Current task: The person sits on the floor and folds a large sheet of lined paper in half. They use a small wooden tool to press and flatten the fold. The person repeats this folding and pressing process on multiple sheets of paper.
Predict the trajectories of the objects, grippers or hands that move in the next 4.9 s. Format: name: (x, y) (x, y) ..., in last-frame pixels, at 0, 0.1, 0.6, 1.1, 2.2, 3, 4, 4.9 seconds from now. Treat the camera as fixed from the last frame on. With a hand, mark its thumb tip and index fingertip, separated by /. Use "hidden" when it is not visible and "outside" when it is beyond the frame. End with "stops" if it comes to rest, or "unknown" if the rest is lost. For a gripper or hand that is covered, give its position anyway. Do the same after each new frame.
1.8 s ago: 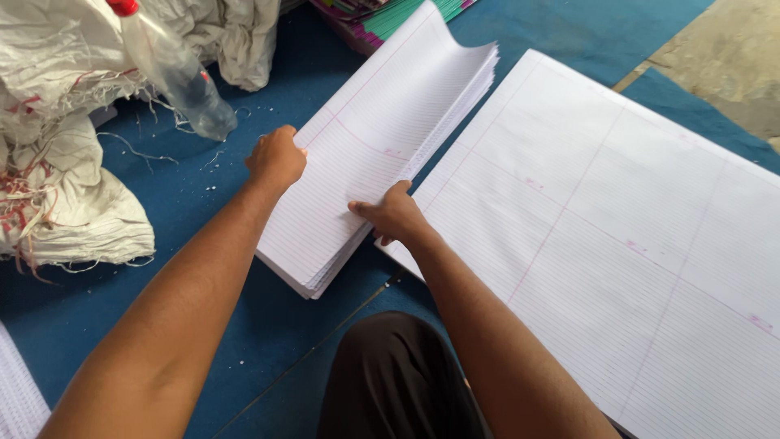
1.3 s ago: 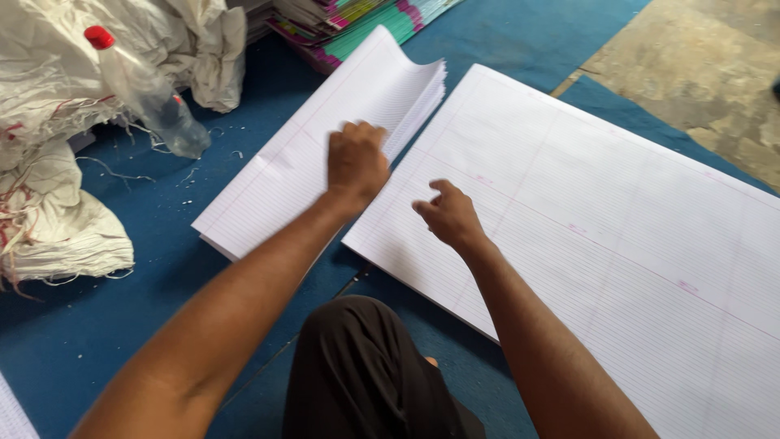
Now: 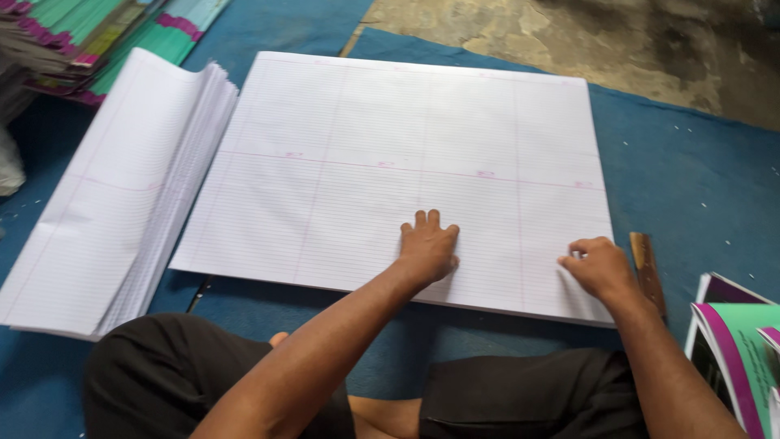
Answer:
bunch of large lined paper sheets: (420, 172) (420, 172) (420, 172) (423, 171) (425, 166) (425, 162) stops
left hand: (456, 261)/(451, 236) (473, 263)/(469, 238) (509, 259)/(515, 249) (513, 260)/(518, 252) (542, 165)/(559, 184) (517, 141)/(538, 155) (576, 154)/(546, 141) (584, 161)/(571, 153)
right hand: (560, 261)/(573, 252) (583, 266)/(598, 260) (599, 278)/(610, 276) (611, 270)/(616, 274) (559, 295)/(577, 301) (597, 307)/(611, 317) stops

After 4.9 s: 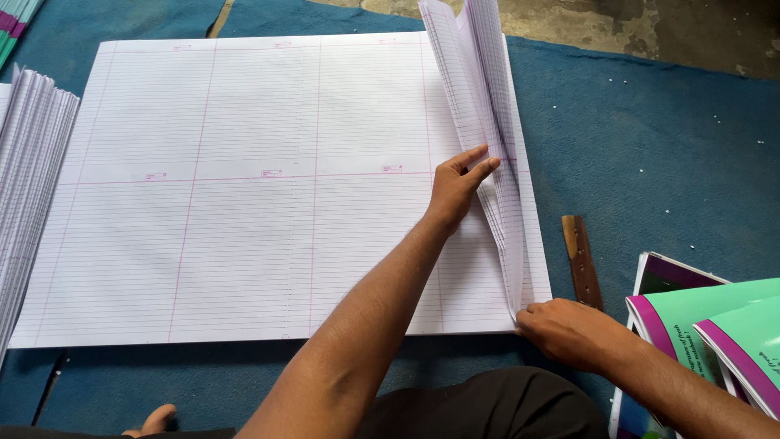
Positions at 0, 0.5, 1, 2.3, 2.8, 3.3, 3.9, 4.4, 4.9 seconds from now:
left hand: (497, 161)/(487, 148) (486, 174)/(479, 133) (501, 166)/(490, 154) (504, 168)/(495, 156) (499, 167)/(495, 173) (494, 166)/(492, 173) (480, 152)/(461, 125) (487, 154)/(488, 153) (485, 152)/(467, 173)
right hand: (520, 331)/(534, 333) (520, 331)/(533, 333) (520, 330)/(533, 334) (519, 332)/(533, 335) (520, 329)/(535, 333) (524, 266)/(558, 272) (518, 195)/(523, 202) (536, 221)/(545, 235) (474, 213)/(486, 225)

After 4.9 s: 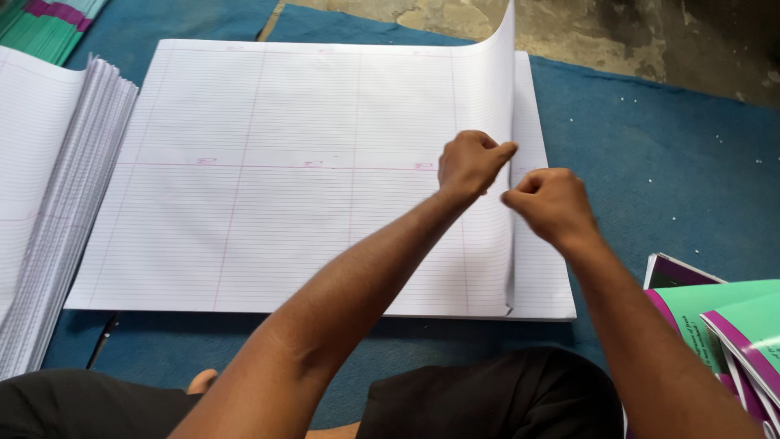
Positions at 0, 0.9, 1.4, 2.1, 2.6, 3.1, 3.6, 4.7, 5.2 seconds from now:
bunch of large lined paper sheets: (353, 168) (326, 170) (291, 166) (242, 162) (237, 163) (233, 163) (234, 164) (230, 173) (217, 168)
left hand: (518, 145)/(500, 164) (286, 178)/(285, 179) (214, 172)/(207, 172) (119, 165)/(112, 163) (110, 165)/(110, 163) (112, 168)/(107, 172) (99, 170)/(106, 174) (263, 216)/(255, 177) (266, 220)/(258, 171)
right hand: (505, 200)/(516, 210) (392, 204)/(418, 178) (338, 200)/(370, 157) (289, 191)/(325, 145) (293, 166)/(323, 136) (297, 166)/(321, 136) (294, 170)/(318, 139) (294, 178)/(313, 148) (304, 188)/(317, 159)

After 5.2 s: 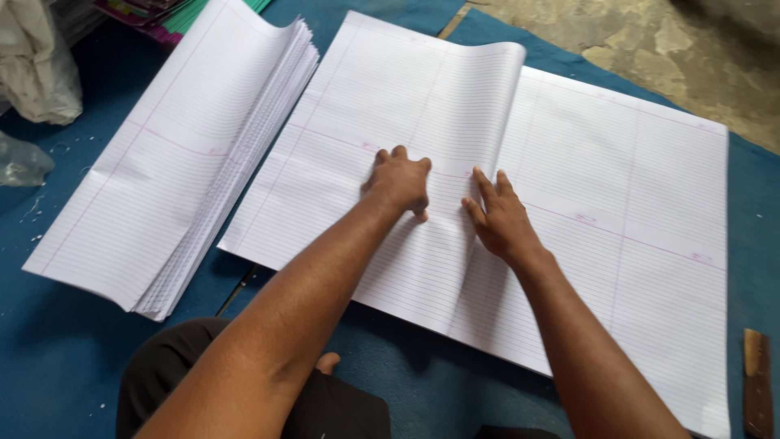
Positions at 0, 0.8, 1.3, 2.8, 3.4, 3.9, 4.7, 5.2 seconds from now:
flat wooden creasing tool: (774, 384) (774, 384) (766, 394) (473, 248) (493, 189) (511, 115) (520, 63) (516, 75)
right hand: (465, 199)/(479, 172) (727, 322)/(742, 301) (741, 362)/(766, 368) (463, 256)/(455, 228) (484, 202)/(481, 177) (507, 132)/(508, 110) (517, 82)/(530, 62) (513, 94)/(521, 74)

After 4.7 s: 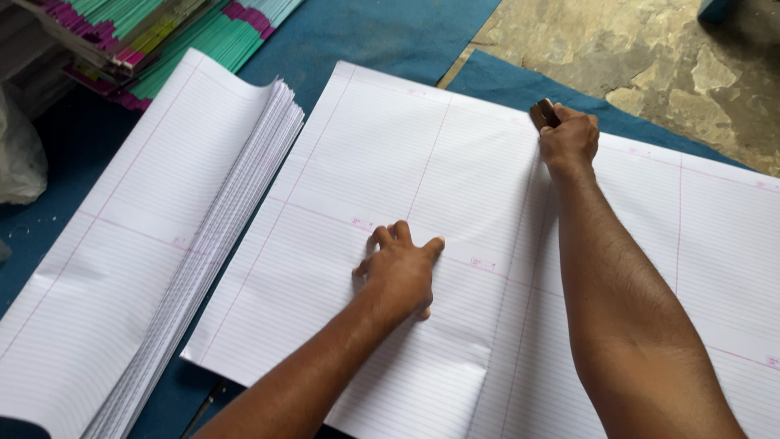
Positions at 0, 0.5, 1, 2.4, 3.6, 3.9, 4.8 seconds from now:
bunch of large lined paper sheets: (396, 234) (394, 233) (389, 239) (392, 245) (401, 252) (405, 254) (474, 279)
flat wooden creasing tool: (548, 118) (543, 134) (522, 198) outside (700, 435) stops
left hand: (423, 317)/(438, 247) (422, 319)/(437, 248) (423, 323)/(435, 254) (424, 323)/(413, 263) (369, 323)/(349, 278) (370, 314)/(352, 277) (340, 260)/(323, 250)
right hand: (544, 130)/(559, 106) (539, 146)/(548, 121) (520, 209)/(520, 179) outside (584, 341)/(607, 323) (515, 301)/(545, 298) (608, 334)/(602, 343)

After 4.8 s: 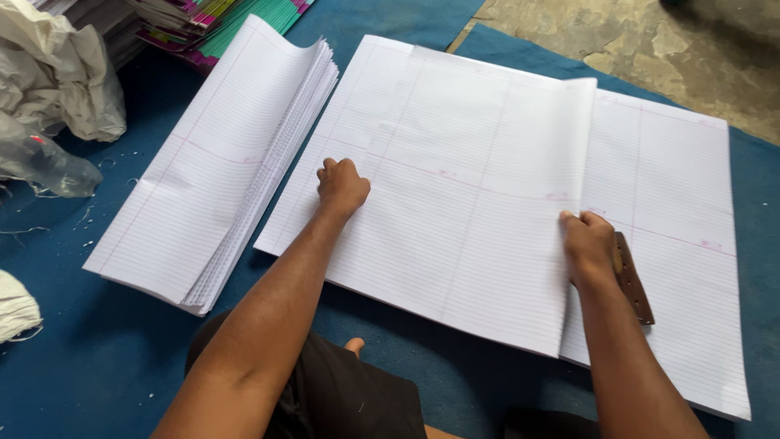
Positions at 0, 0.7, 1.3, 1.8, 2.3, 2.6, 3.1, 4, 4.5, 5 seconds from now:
bunch of large lined paper sheets: (469, 189) (488, 199) (483, 194) (462, 182) (453, 180) (449, 179) (448, 178) (457, 182) (452, 186) (451, 184)
left hand: (366, 183)/(351, 178) (398, 198)/(393, 197) (396, 199)/(392, 192) (406, 192)/(395, 193) (402, 195)/(394, 194) (398, 193)/(392, 192) (398, 192)/(393, 195) (416, 190)/(421, 187) (425, 226)/(442, 176) (422, 228)/(441, 178)
right hand: (565, 217)/(562, 228) (561, 204)/(561, 202) (503, 226)/(535, 189) (452, 209)/(485, 177) (440, 208)/(472, 177) (435, 210)/(468, 177) (431, 213)/(465, 178) (439, 211)/(467, 179) (536, 218)/(553, 195) (606, 282)/(625, 273)

